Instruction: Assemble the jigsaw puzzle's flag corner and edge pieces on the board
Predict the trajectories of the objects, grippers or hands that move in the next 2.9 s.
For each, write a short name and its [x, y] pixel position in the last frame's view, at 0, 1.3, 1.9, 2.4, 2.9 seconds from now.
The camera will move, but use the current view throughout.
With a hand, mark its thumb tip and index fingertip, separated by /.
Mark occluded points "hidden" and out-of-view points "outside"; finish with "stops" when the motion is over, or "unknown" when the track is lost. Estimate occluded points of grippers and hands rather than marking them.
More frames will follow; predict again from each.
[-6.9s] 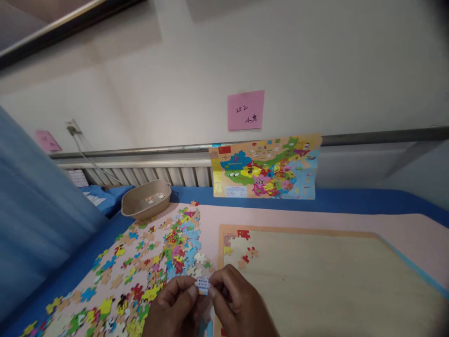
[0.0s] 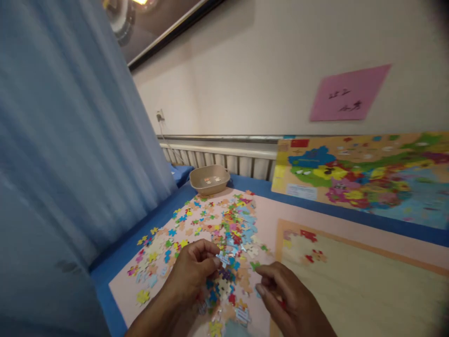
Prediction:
light blue knobbed puzzle piece with text: [223, 259] [266, 265] stops
left hand: [226, 260]/[218, 254] [267, 255]/[259, 254] [267, 264]/[259, 254] [269, 265]/[259, 255] [269, 267]/[257, 258]
right hand: [258, 281]/[253, 275] [274, 271]/[268, 264] [275, 279]/[267, 265] [278, 279]/[269, 263] [275, 274]/[270, 266]

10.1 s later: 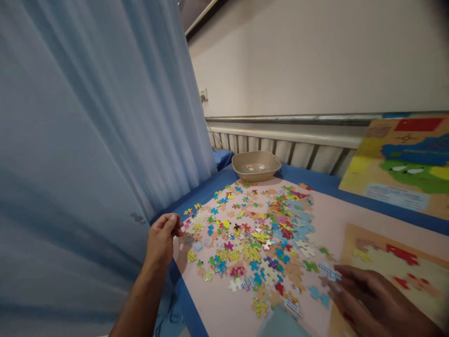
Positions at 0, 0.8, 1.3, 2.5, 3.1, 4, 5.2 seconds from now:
light blue knobbed puzzle piece with text: [330, 272] [319, 282] [327, 288] [332, 294] [331, 289] [323, 284] [327, 282]
small whitish-blue puzzle piece: [246, 284] [246, 284] [248, 284] [320, 289] [324, 281] [318, 275] [292, 304]
left hand: [178, 214]/[179, 219] [226, 274]/[232, 282] [237, 287]/[238, 294] [310, 279]/[324, 293] [329, 284]/[320, 273] [329, 279]/[312, 272] [280, 293]/[289, 305]
right hand: [330, 279]/[333, 271] [327, 290]/[323, 285] [336, 293]/[329, 285] [333, 289]/[322, 282] [336, 286]/[333, 287] [338, 308]/[325, 289] [340, 288]/[329, 279]

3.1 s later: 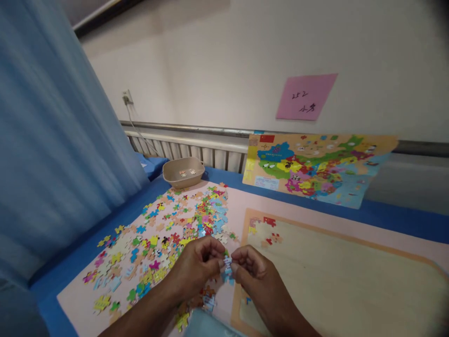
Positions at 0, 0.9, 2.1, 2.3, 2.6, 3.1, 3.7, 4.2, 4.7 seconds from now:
light blue knobbed puzzle piece with text: [229, 267] [226, 264] [232, 260] [234, 258] [238, 255] [233, 255] stops
small whitish-blue puzzle piece: [226, 262] [223, 259] [209, 294] [210, 296] [211, 300] [213, 300] [214, 300] [213, 296] [213, 296]
left hand: [227, 264]/[223, 257] [228, 259]/[220, 258] [198, 290]/[204, 298] [200, 298]/[203, 299] [201, 302]/[203, 303] [194, 293]/[199, 297] [210, 281]/[207, 298] [205, 267]/[209, 271] [208, 277]/[212, 280]
right hand: [231, 263]/[231, 264] [236, 278]/[227, 268] [239, 261]/[234, 256] [241, 260]/[236, 254] [242, 258]/[238, 254] [240, 262]/[236, 256] [240, 258]/[236, 255] [238, 258]/[234, 253] [236, 260]/[233, 255]

